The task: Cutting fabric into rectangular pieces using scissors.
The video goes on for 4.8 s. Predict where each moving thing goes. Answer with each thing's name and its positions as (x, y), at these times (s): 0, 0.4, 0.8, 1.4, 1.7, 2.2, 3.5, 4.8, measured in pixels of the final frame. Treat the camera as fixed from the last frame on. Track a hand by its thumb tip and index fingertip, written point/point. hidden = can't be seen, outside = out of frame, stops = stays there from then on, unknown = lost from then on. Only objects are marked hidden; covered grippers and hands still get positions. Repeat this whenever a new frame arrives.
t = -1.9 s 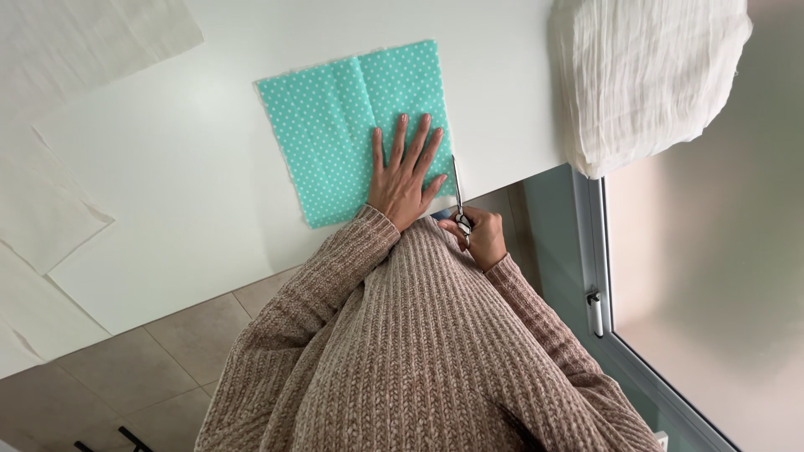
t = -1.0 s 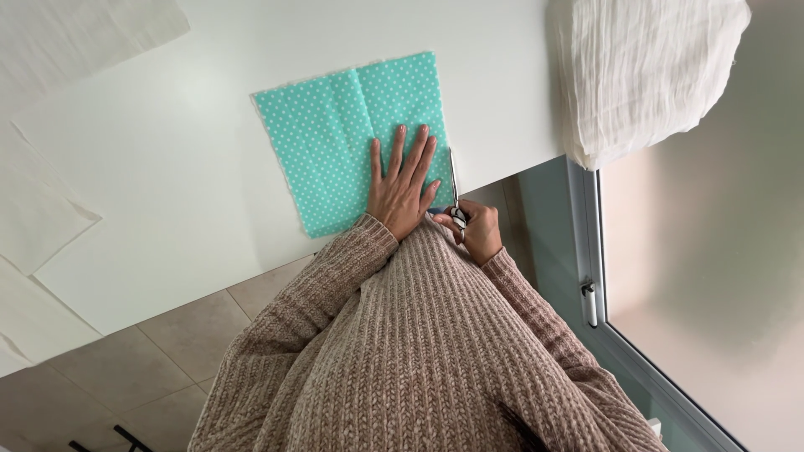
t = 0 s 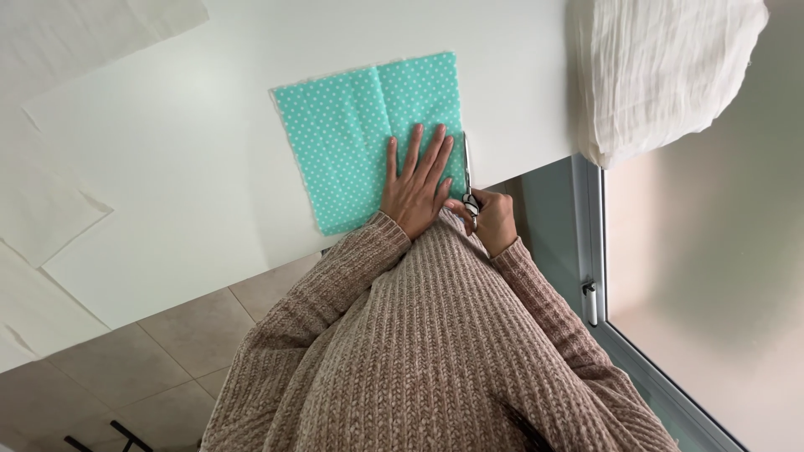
teal polka-dot fabric square: (374, 139) (373, 138) (362, 135) (339, 102) (362, 94) (395, 99) (397, 86) (397, 86)
metal scissors: (469, 188) (467, 179) (507, 163) (520, 129) (526, 111) (513, 198) (430, 209) (423, 201)
left hand: (449, 176)/(451, 137) (448, 175)/(451, 136) (439, 167)/(439, 129) (358, 116)/(378, 105) (404, 132)/(418, 110) (446, 146)/(463, 125) (398, 184)/(400, 188) (401, 190)/(402, 193)
right hand: (446, 205)/(461, 218) (444, 197)/(459, 210) (470, 166)/(474, 157) (533, 4)/outside (498, 130)/(504, 98) (491, 221)/(499, 192) (423, 231)/(432, 228) (411, 225)/(423, 225)

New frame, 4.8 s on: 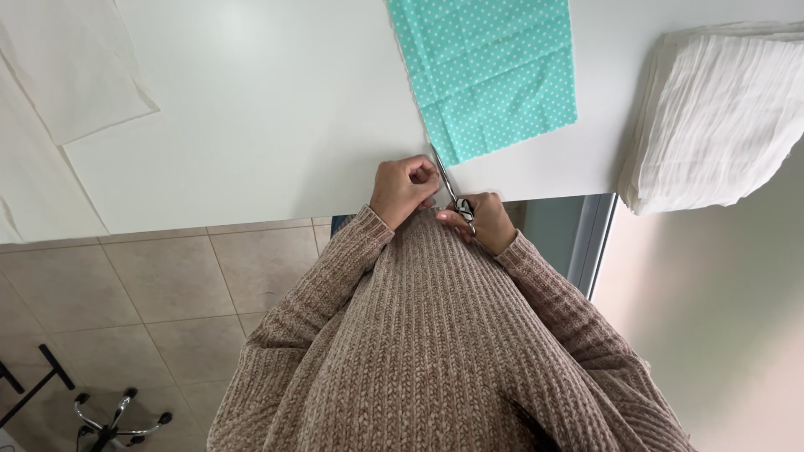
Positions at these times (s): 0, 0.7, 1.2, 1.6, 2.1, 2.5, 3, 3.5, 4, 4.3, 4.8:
teal polka-dot fabric square: (487, 69) (487, 69) (487, 69) (487, 69) (487, 69) (487, 69) (487, 69) (487, 69) (522, 120) (651, 187) outside
metal scissors: (454, 196) (451, 178) (452, 168) (453, 160) (455, 155) (507, 151) (557, 188) (582, 197) (596, 118) (619, 144) (619, 144)
white fabric square: hidden hidden hidden hidden hidden hidden hidden hidden hidden (643, 109) (650, 194)
thin white fabric strip: (433, 163) (434, 163) (437, 158) (439, 157) (438, 157) (407, 144) (393, 90) outside stops
left hand: (434, 178)/(434, 182) (439, 184)/(435, 185) (440, 187)/(436, 188) (440, 190)/(435, 190) (441, 193)/(436, 194) (410, 150)/(410, 143) (395, 81)/(391, 88) outside (494, 59)/(501, 39) (552, 163)/(573, 155) (674, 200)/(673, 185)
right hand: (435, 216)/(445, 219) (437, 200)/(449, 209) (436, 192)/(449, 202) (440, 185)/(450, 194) (440, 177)/(450, 187) (486, 171)/(486, 177) (535, 193)/(524, 205) (543, 210)/(575, 187) (546, 156)/(585, 124) (572, 194)/(588, 181) (776, 213)/(790, 212)

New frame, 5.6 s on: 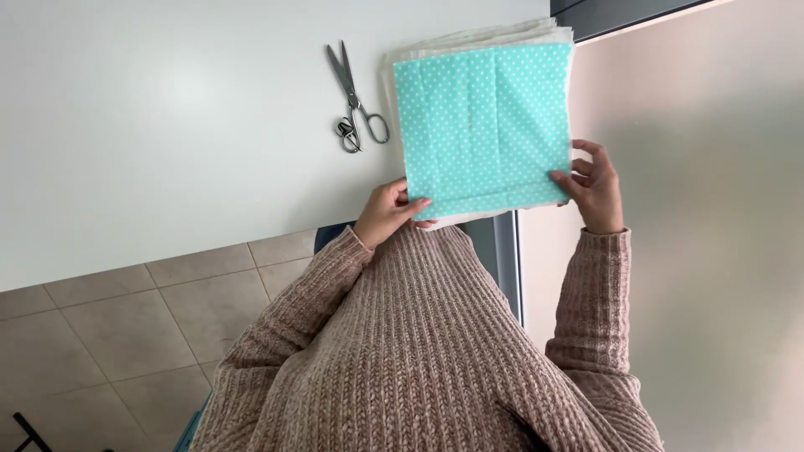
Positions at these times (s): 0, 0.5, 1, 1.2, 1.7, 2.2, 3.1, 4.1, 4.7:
teal polka-dot fabric square: (484, 128) (501, 125) (480, 115) (507, 103) (322, 199) (229, 170) (313, 71) (148, 214) (280, 177)
large white cloth: outside outside outside outside outside outside (12, 77) outside outside
white fabric square: (430, 222) (429, 213) (424, 205) (437, 140) stops
left hand: (427, 201)/(427, 194) (436, 216)/(431, 198) (425, 212)/(421, 182) (426, 219)/(426, 195) (117, 166)/(114, 150) outside outside (105, 150)/(202, 161) (202, 195)/(234, 184)
right hand: (552, 175)/(571, 146) (442, 205)/(443, 200) (450, 186)/(450, 181) (548, 153)/(553, 145) (257, 145)/(258, 143) (186, 100)/(163, 69) outside (91, 296)/(41, 304) outside

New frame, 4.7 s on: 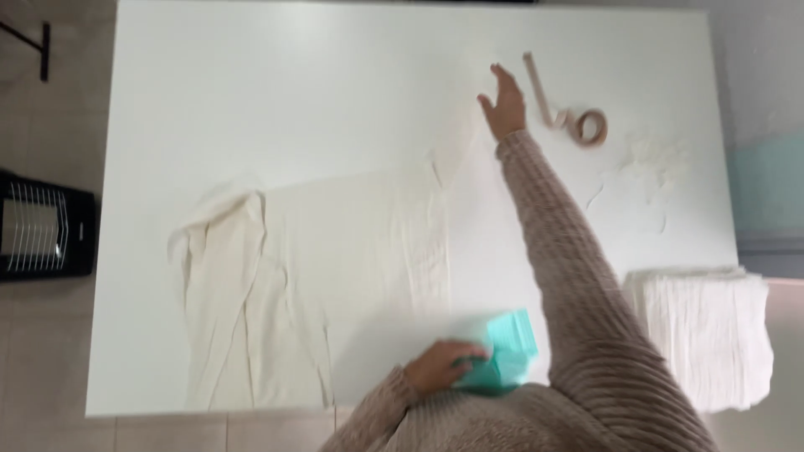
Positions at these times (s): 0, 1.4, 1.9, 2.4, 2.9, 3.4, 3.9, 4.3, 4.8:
teal polka-dot fabric square: (502, 352) (478, 374) (478, 374) (478, 374) (478, 374) (478, 374) (443, 359) (443, 353) (422, 368)
large white cloth: (320, 276) (310, 270) (320, 237) (292, 292) (309, 283) (294, 283) (282, 283) stops
left hand: (477, 360)/(487, 353) (489, 270)/(471, 267) (528, 148)/(532, 137) (405, 189)/(416, 159) (233, 268)/(218, 236) (240, 266)/(224, 240) (383, 337)/(385, 336) (441, 396)/(454, 351) (384, 323)/(387, 314)

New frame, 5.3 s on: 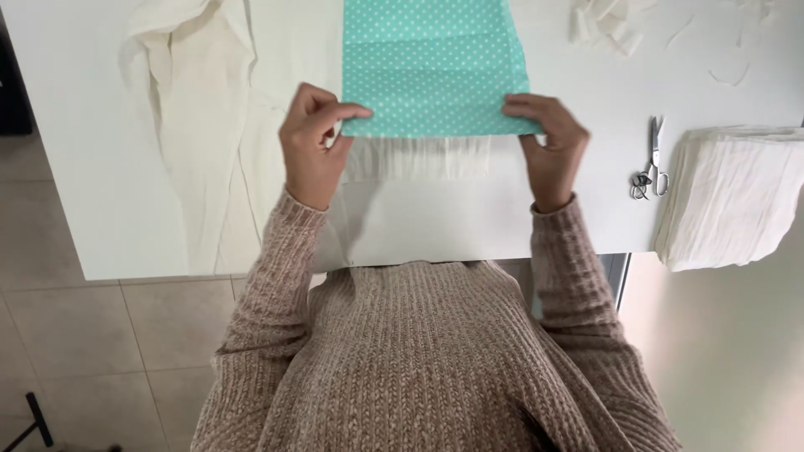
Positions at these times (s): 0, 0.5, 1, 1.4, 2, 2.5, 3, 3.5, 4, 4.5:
teal polka-dot fabric square: (433, 65) (418, 88) (414, 101) (433, 140) (407, 109) (419, 119) (425, 120) (426, 118) (416, 106) (415, 97)
left hand: (362, 112)/(364, 111) (346, 134)/(349, 120) (437, 196)/(459, 193) (466, 208)/(454, 170) (357, 151)/(350, 160) (355, 170)/(348, 170) (358, 173)/(351, 179) (357, 166)/(352, 170) (350, 99)/(344, 93) (347, 88)/(344, 87)
right hand: (511, 117)/(505, 109) (499, 129)/(502, 114) (464, 152)/(495, 117) (516, 120)/(479, 108) (503, 122)/(510, 118) (484, 162)/(489, 163) (484, 178)/(490, 182) (483, 178)/(492, 181) (480, 77)/(487, 79) (484, 69)/(491, 70)

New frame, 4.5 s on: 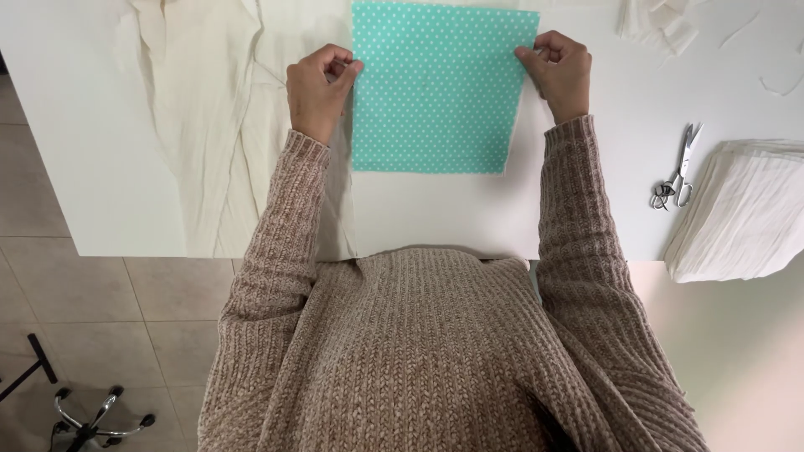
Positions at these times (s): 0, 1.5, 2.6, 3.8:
teal polka-dot fabric square: (438, 88) (440, 104) (494, 107) (494, 107)
metal scissors: (680, 172) (680, 172) (684, 190) (418, 241)
left hand: (360, 67)/(357, 66) (357, 163)/(342, 156) (431, 114)/(419, 69) (388, 198)/(403, 176)
right hand: (519, 52)/(528, 53) (500, 187)/(505, 191) (677, 201)/(674, 201) (404, 249)/(406, 241)

